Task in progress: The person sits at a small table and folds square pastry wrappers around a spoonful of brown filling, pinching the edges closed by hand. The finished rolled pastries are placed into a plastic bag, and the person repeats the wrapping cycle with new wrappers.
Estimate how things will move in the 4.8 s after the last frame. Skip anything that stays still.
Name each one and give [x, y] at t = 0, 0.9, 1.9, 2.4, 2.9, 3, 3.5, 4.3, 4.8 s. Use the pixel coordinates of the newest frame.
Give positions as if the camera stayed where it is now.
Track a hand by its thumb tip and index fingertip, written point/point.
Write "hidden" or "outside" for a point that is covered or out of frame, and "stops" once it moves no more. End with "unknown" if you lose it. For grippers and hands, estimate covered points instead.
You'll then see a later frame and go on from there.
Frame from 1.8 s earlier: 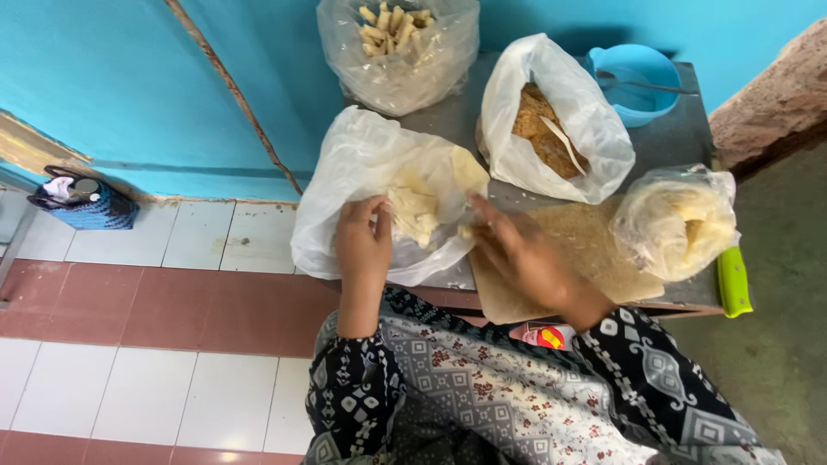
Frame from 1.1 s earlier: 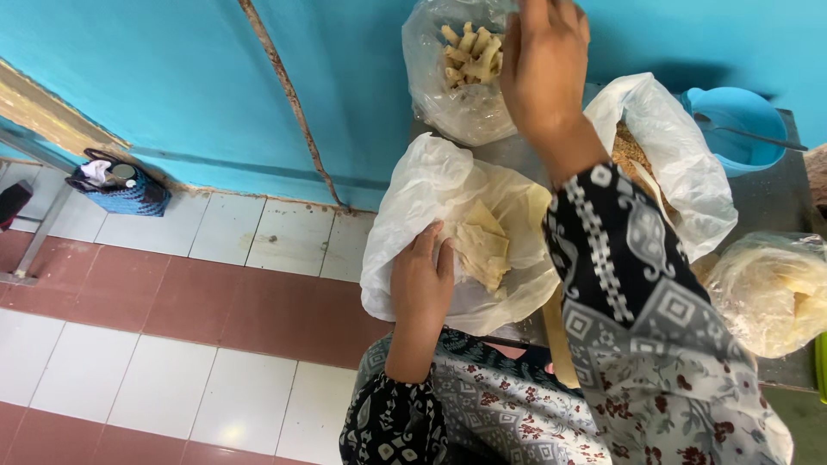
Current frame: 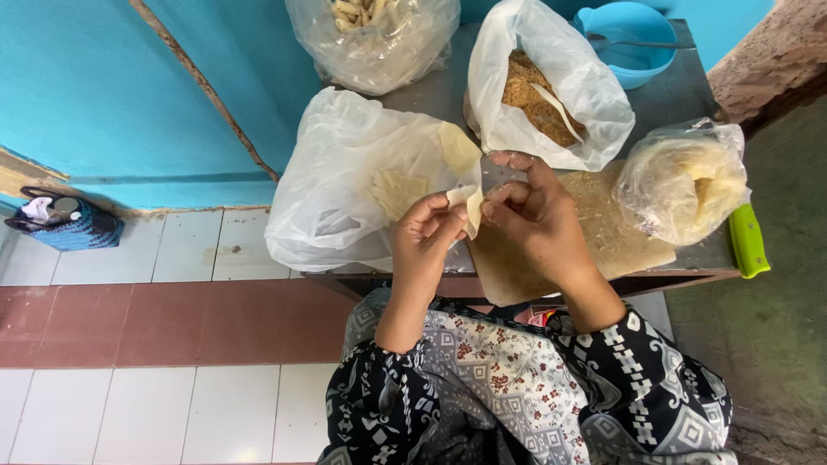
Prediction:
square pastry wrapper: [467, 207] [561, 262] hidden hidden hidden hidden hidden hidden hidden
square pastry wrapper: hidden hidden hidden hidden hidden hidden [421, 181] [395, 189] [411, 186]
left hand: [462, 210]/[462, 197] [523, 270]/[542, 265] [376, 215]/[375, 204] [395, 200]/[382, 185] [386, 188]/[385, 175] [372, 188]/[370, 173] [399, 191]/[410, 187] [384, 195]/[383, 189] [398, 192]/[398, 185]
right hand: [493, 203]/[501, 156] [608, 268]/[610, 253] [403, 199]/[383, 148] [433, 160]/[437, 120] [448, 142]/[445, 112] [443, 160]/[429, 125] [432, 185]/[426, 144] [448, 173]/[431, 145] [422, 199]/[416, 150]

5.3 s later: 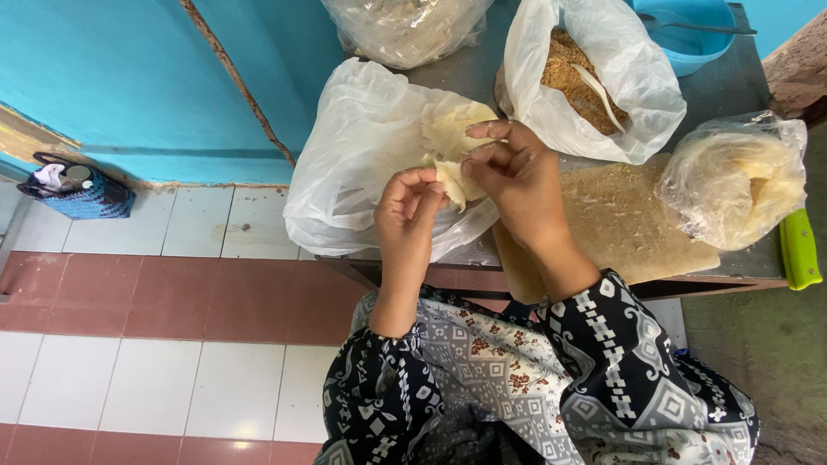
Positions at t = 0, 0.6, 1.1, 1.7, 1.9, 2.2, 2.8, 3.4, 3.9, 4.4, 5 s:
square pastry wrapper: [451, 181] [432, 188] [497, 193] [606, 247] [593, 279] [602, 326] [610, 266] [588, 265] [579, 266] [570, 264] [554, 269]
left hand: [434, 186]/[432, 173] [413, 185]/[416, 174] [485, 211]/[472, 176] [545, 249]/[550, 236] [572, 283]/[583, 283] [580, 328]/[588, 317] [573, 264]/[575, 254] [565, 262]/[561, 243] [558, 266]/[546, 257] [551, 262]/[539, 255] [549, 264]/[524, 266]
right hand: [472, 166]/[476, 134] [491, 157]/[482, 139] [523, 190]/[517, 151] [628, 245]/[625, 233] [619, 331]/[616, 303] [654, 343]/[650, 293] [651, 263]/[654, 205] [755, 227]/[750, 202] [737, 237]/[732, 222] [650, 265]/[627, 238] [585, 273]/[558, 229]

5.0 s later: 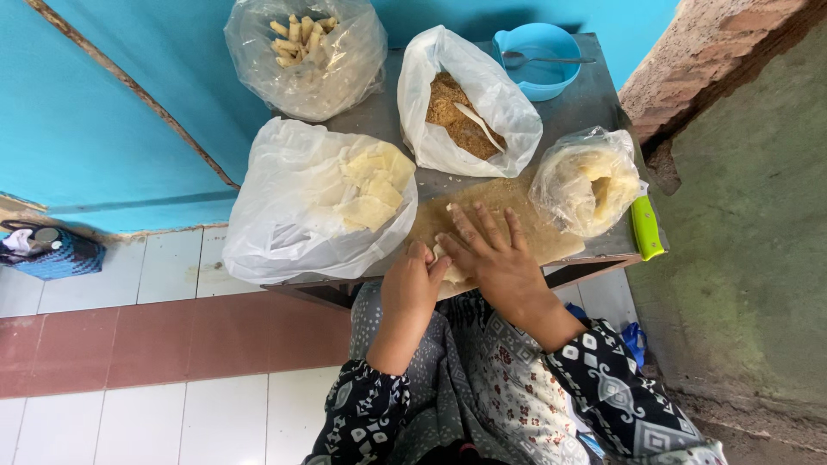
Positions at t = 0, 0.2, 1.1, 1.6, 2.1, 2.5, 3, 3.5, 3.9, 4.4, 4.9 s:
white plastic spoon: [478, 124] [478, 124] [477, 119] [473, 125] [480, 130] [485, 233] [466, 264] [491, 193] [456, 116] stops
square pastry wrapper: [448, 264] [457, 259] [472, 248] [466, 252] [457, 251] [455, 254] [455, 254] [455, 253] [459, 251] [450, 250] [448, 241]
left hand: [447, 260]/[429, 264] [445, 261]/[430, 262] [464, 244]/[456, 243] [446, 254]/[448, 245] [436, 256]/[427, 243] [436, 258]/[429, 257] [434, 262]/[429, 255] [435, 258]/[431, 247] [444, 262]/[443, 248] [443, 265]/[434, 243] [444, 263]/[441, 249]
right hand: [471, 263]/[443, 232] [502, 219]/[488, 185] [515, 125]/[519, 83] [491, 119]/[502, 85] [513, 129]/[529, 109] [530, 230]/[538, 200] [484, 288]/[478, 259] [508, 223]/[501, 203] [487, 242]/[489, 210] [472, 250]/[479, 215] [456, 248]/[460, 214]

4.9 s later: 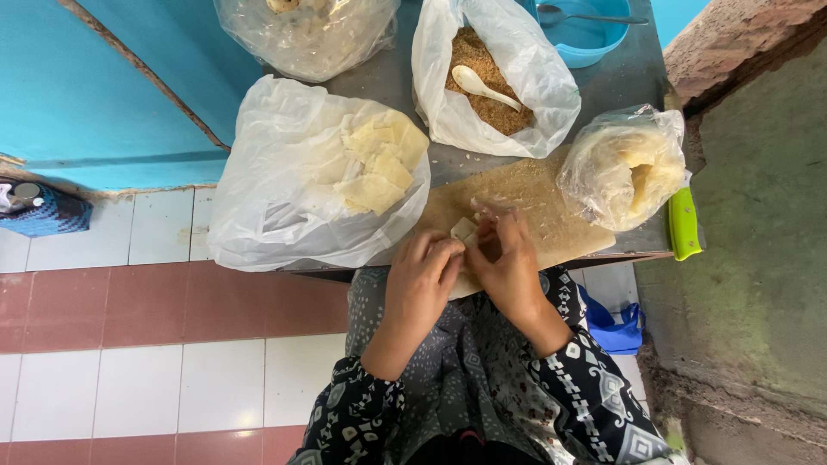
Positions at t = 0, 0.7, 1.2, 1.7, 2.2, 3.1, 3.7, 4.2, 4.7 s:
square pastry wrapper: [464, 235] [467, 248] [467, 242] [465, 239] [466, 240] [466, 229] [444, 222] hidden hidden
left hand: [458, 260]/[457, 245] [460, 283]/[455, 260] [457, 254]/[451, 248] [457, 242]/[447, 240] [455, 251]/[453, 240] [445, 243]/[455, 221] [328, 167]/[328, 154] [321, 164]/[319, 143] [339, 168]/[334, 151]
right hand: [472, 242]/[479, 204] [480, 262]/[494, 232] [477, 256]/[487, 230] [475, 247]/[484, 212] [472, 250]/[481, 217] [479, 238]/[478, 200] [454, 225]/[451, 175] outside [389, 151]/[391, 100]

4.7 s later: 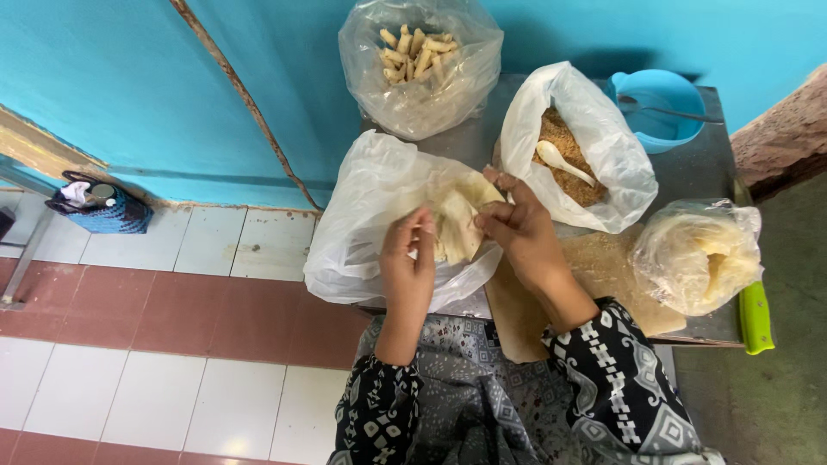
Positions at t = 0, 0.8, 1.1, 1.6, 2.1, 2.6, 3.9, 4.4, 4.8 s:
white plastic spoon: [561, 161] [561, 161] [561, 161] [561, 161] [561, 161] [550, 165] [588, 197] [567, 328] [568, 329]
square pastry wrapper: [456, 225] [563, 328] [560, 326] [549, 323] [549, 325] [559, 324] stops
left hand: [429, 226]/[425, 209] [546, 319]/[540, 315] [537, 332]/[531, 319] [531, 323]/[524, 310] [529, 328]/[524, 315] [537, 329]/[530, 318] [535, 325]/[525, 316] [529, 332]/[524, 318] [533, 332]/[532, 322]
right hand: [479, 218]/[486, 172] [695, 311]/[694, 278] [697, 303]/[692, 285] [584, 344]/[557, 303] [585, 335]/[555, 289] [582, 176]/[577, 149] [632, 202]/[643, 189] [613, 340]/[614, 325] [616, 364]/[611, 338]

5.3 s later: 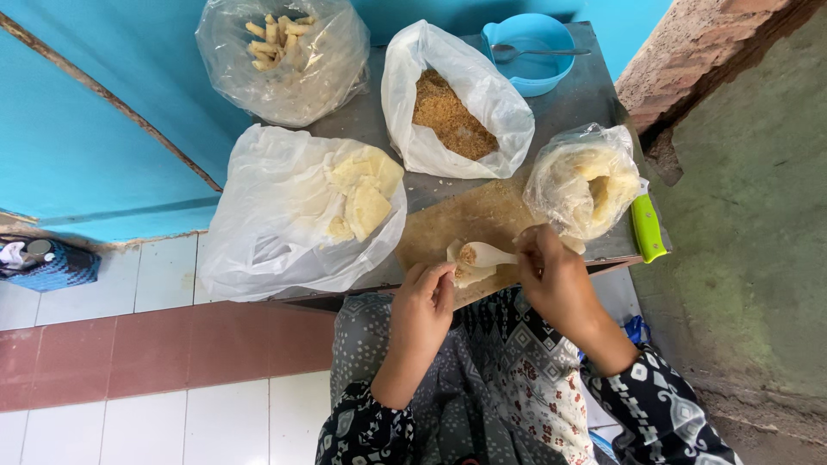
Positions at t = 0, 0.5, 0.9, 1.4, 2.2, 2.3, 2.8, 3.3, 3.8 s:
white plastic spoon: [490, 256] [462, 127] [473, 129] stops
square pastry wrapper: [468, 265] [469, 263] [463, 261] [455, 256] [463, 261] [461, 259] stops
left hand: [449, 276]/[450, 265] [456, 276]/[457, 265] [453, 276]/[449, 263] [455, 276]/[443, 253] [457, 292]/[453, 272] [458, 286]/[454, 271] [456, 272]/[452, 263] [452, 258]/[441, 258] [450, 264]/[443, 257]
right hand: [521, 256]/[527, 242] [488, 109]/[486, 61] [482, 261]/[489, 230] [465, 266]/[469, 215] [479, 274]/[494, 239] [474, 267]/[496, 252] [466, 264]/[482, 237] [465, 262]/[476, 227] [464, 267]/[467, 233]

